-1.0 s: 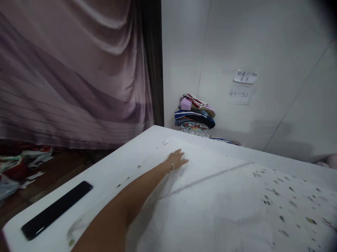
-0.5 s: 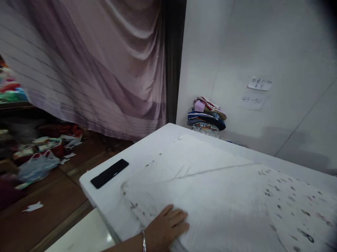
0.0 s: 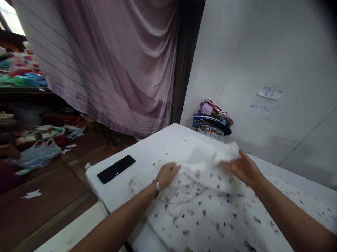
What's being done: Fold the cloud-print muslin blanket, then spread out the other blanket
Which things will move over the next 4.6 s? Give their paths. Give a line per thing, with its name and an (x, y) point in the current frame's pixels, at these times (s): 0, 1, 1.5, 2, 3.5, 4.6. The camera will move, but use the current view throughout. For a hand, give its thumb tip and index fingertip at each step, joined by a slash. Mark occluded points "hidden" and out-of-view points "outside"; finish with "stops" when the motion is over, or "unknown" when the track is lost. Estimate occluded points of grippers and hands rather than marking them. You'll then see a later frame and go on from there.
white patterned muslin blanket: (216, 203) (197, 183) (196, 181) (193, 179) (192, 178) (206, 182)
left hand: (179, 166)/(176, 173) (167, 161)/(166, 161) (166, 157)/(166, 159) (163, 158)/(164, 158) (165, 158)/(166, 159) (165, 156)/(163, 158)

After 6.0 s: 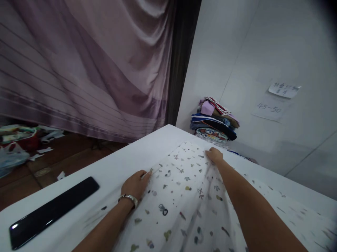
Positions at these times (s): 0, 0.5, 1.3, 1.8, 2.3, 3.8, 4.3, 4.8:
white patterned muslin blanket: (203, 203) (201, 202) (194, 203) (196, 201) (201, 205) hidden hidden outside
right hand: (207, 152)/(209, 152) (204, 149)/(206, 149) (196, 147)/(198, 147) (190, 148)/(190, 145) (179, 155)/(182, 149) unknown

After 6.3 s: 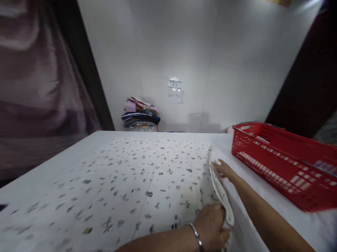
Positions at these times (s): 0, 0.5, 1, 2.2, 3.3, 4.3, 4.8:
white patterned muslin blanket: (145, 185) (155, 178) (162, 173) (168, 168) (162, 173) (160, 175) (160, 176)

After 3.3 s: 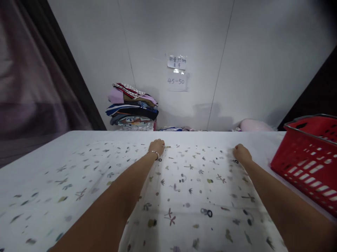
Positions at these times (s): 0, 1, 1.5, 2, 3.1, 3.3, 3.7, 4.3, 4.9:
white patterned muslin blanket: (161, 193) (157, 195) (158, 195) (162, 190) (156, 200) (156, 200) (156, 200) (154, 191) (141, 195)
left hand: (163, 147)/(164, 146) (167, 148)/(167, 150) (167, 147)/(168, 145) (171, 140)/(173, 138) (146, 182)/(146, 171) (118, 186)/(118, 175) (123, 156)/(126, 152) (133, 145)/(137, 143) (112, 147)/(115, 145)
right hand: (237, 150)/(236, 148) (239, 153)/(240, 148) (238, 152)/(239, 148) (244, 152)/(245, 144) (215, 174)/(212, 169) (190, 176)/(189, 165) (157, 186)/(160, 170) (159, 187)/(159, 170) (160, 187)/(160, 171)

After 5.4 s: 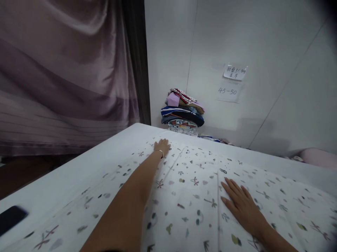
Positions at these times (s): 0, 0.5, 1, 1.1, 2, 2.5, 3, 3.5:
left hand: (170, 145)/(169, 141) (178, 146)/(176, 142) (181, 151)/(178, 145) (175, 156)/(172, 149) (151, 157)/(145, 150) unknown

